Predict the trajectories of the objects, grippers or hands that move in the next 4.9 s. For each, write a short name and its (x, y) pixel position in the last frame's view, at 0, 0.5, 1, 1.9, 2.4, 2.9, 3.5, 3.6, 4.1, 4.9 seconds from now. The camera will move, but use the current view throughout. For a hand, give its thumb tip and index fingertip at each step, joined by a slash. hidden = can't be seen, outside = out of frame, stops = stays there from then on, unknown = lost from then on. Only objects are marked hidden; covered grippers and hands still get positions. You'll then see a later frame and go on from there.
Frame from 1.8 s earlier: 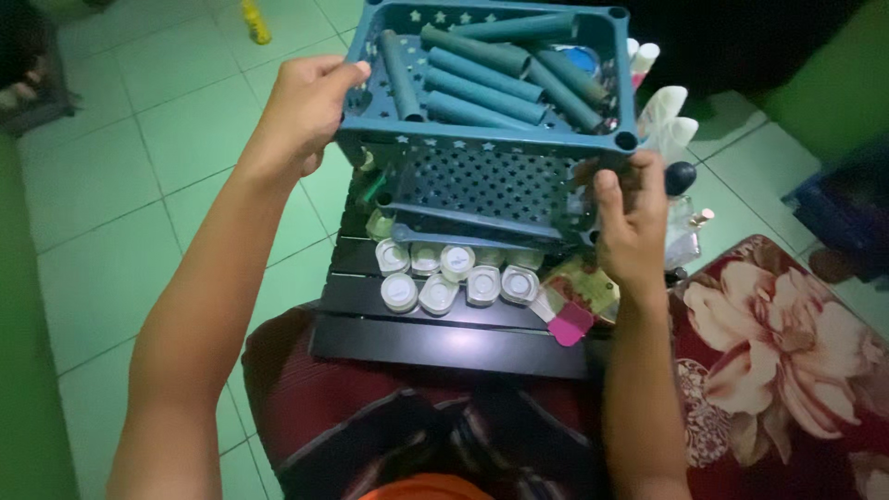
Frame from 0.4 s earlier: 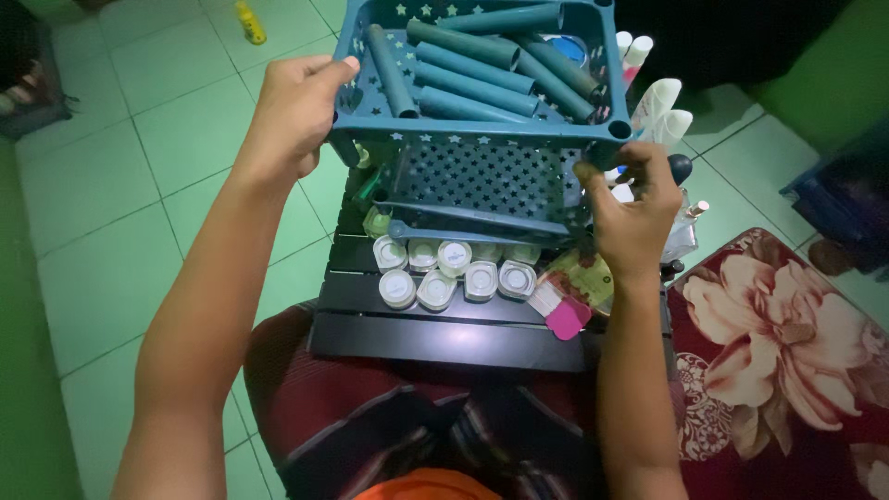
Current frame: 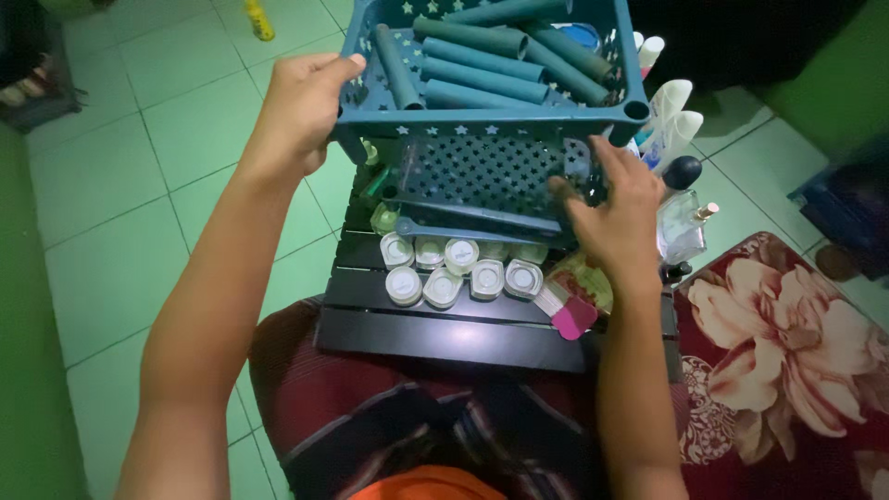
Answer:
blue plastic basket with long tubes: (492, 67) (545, 56) (578, 61) (560, 57) (543, 64) (535, 81) (547, 47) (533, 46) (514, 49) (480, 44)
short blue plastic foot: (581, 187) (549, 162) stops
short blue plastic foot: hidden hidden (425, 158) (443, 160) (441, 166) (445, 171) (449, 171) (454, 164) (463, 169) (455, 171)
left hand: (356, 57)/(368, 79) (401, 65)/(406, 76) (427, 71)/(430, 79) (434, 73)/(429, 80) (428, 66)/(450, 88) (427, 76)/(450, 103) (428, 72)/(448, 83) (424, 72)/(446, 81) (426, 80)/(441, 96) (408, 89)/(428, 101)
right hand: (561, 180)/(590, 150) (455, 203)/(464, 175) (423, 177)/(433, 172) (441, 177)/(443, 164) (440, 187)/(438, 179) (446, 179)/(429, 181) (446, 177)/(453, 177) (448, 172)/(454, 167) (435, 167)/(440, 172) (441, 190)/(466, 165)

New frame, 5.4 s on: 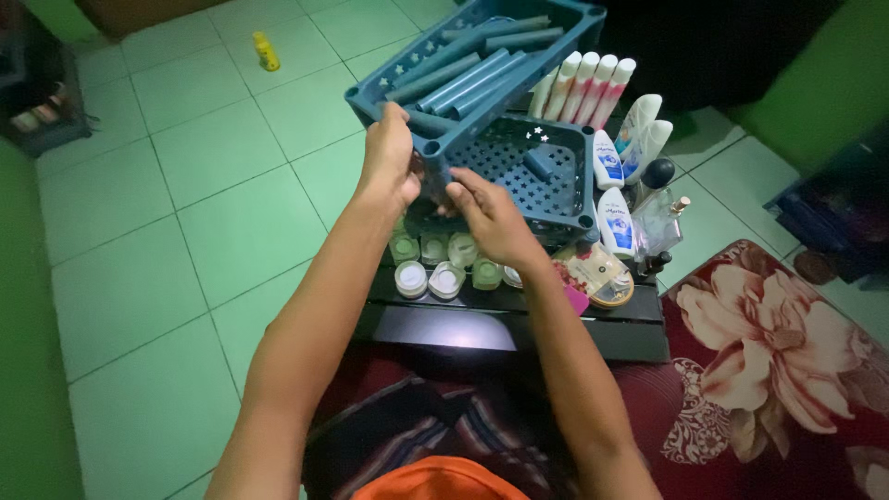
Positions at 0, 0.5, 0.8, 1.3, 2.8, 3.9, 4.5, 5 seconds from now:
blue plastic basket with long tubes: (475, 72) (448, 82) (438, 101) (407, 126) (410, 130) (393, 113) (391, 124) (376, 113)
short blue plastic foot: (440, 183) (535, 163) (482, 166) stops
short blue plastic foot: hidden hidden hidden hidden (496, 179) (498, 152) (493, 156) (514, 150)
left hand: (401, 107)/(417, 113) (363, 100)/(380, 104) (335, 102)/(363, 112) (270, 80)/(333, 96) (342, 157)/(372, 139) (350, 158)/(345, 130) (344, 168)/(351, 151) (320, 155)/(334, 145)
right hand: (448, 191)/(438, 182) (524, 165)/(539, 141) (623, 115)/(577, 125) (523, 162)/(502, 166) (506, 154)/(506, 204) (475, 162)/(499, 129) (469, 163)/(469, 167) (496, 161)/(516, 141)

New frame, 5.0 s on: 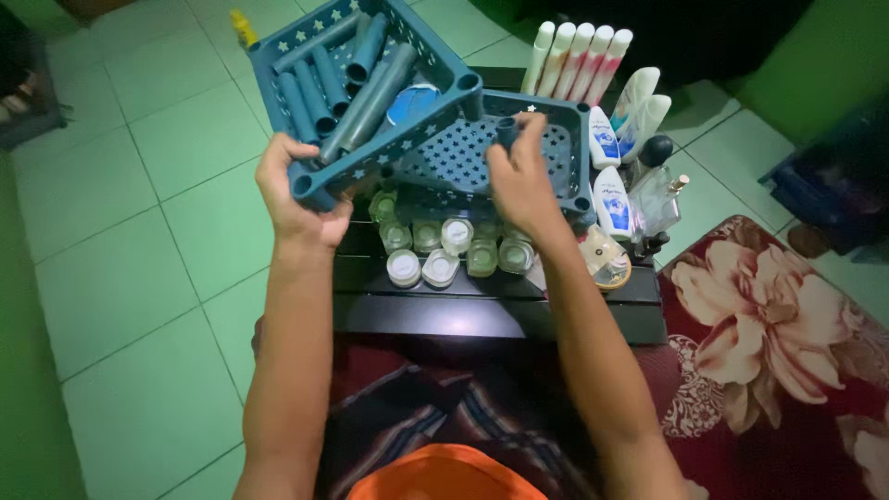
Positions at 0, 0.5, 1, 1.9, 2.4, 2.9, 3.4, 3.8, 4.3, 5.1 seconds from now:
blue plastic basket with long tubes: (361, 94) (363, 106) (389, 128) (423, 110) (406, 117) (372, 97) (298, 108) (298, 122) (210, 125) (426, 143)
blue star-perforated plastic basket: (483, 153) (483, 153) (483, 153) (483, 153) (483, 153) (483, 153) (483, 153) (485, 147) (541, 97) (631, 81)
short blue plastic foot: hidden hidden hidden hidden hidden (507, 145) (507, 145) (507, 145) (562, 108) hidden
short blue plastic foot: (475, 150) (475, 150) (475, 150) (475, 150) (475, 150) (475, 150) (475, 150) (475, 150) (516, 125) hidden
short blue plastic foot: (508, 132) hidden hidden hidden hidden hidden (546, 126) (546, 126) (611, 106) hidden
short blue plastic foot: hidden hidden hidden (568, 127) (554, 139) (540, 145) (534, 157) (497, 172) hidden hidden
left hand: (303, 141)/(318, 130) (276, 153)/(319, 133) (207, 133)/(320, 125) (308, 141)/(329, 139) (285, 141)/(305, 125) (230, 116)/(260, 99) (175, 132)/(203, 105) (175, 157)/(202, 138) (93, 177)/(123, 146) (334, 142)/(353, 139)
right hand: (490, 144)/(510, 122) (513, 100)/(491, 105) (494, 117)/(463, 131) (519, 129)/(572, 95) (526, 166)/(530, 152) (522, 162)/(534, 154) (521, 164)/(519, 145) (495, 207)/(500, 191) (558, 175)/(563, 155) (638, 156)/(654, 140)

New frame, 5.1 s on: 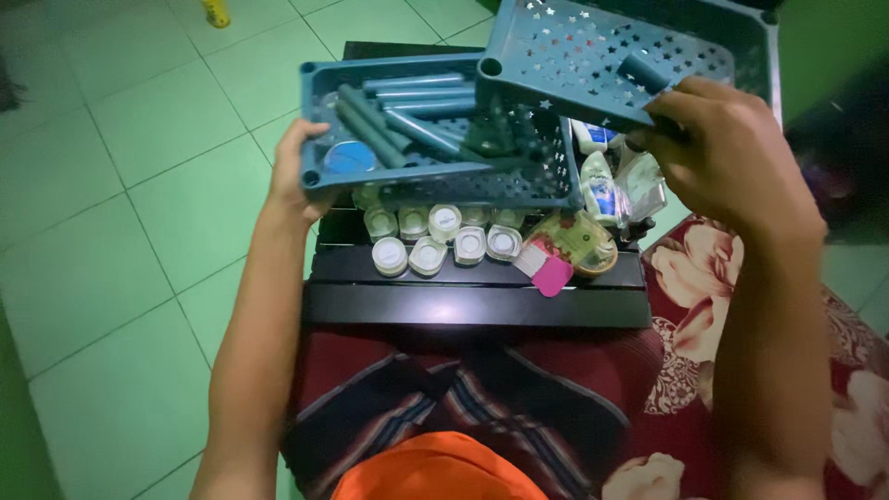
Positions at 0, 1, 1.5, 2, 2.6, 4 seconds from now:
blue plastic basket with long tubes: (417, 125) (389, 148) hidden hidden hidden hidden
blue star-perforated plastic basket: (632, 58) (518, 112) (463, 74) (410, 62) (363, 26) (441, 52)
left hand: (319, 124)/(340, 121) (387, 114)/(381, 144) (365, 108)/(390, 104) (342, 109)/(365, 95) (336, 103)/(362, 84) (351, 114)/(366, 91)
right hand: (637, 138)/(652, 122) (554, 180)/(548, 157) (522, 186)/(511, 163) (515, 138)/(521, 128) (467, 113)/(479, 100) (512, 171)/(518, 148)

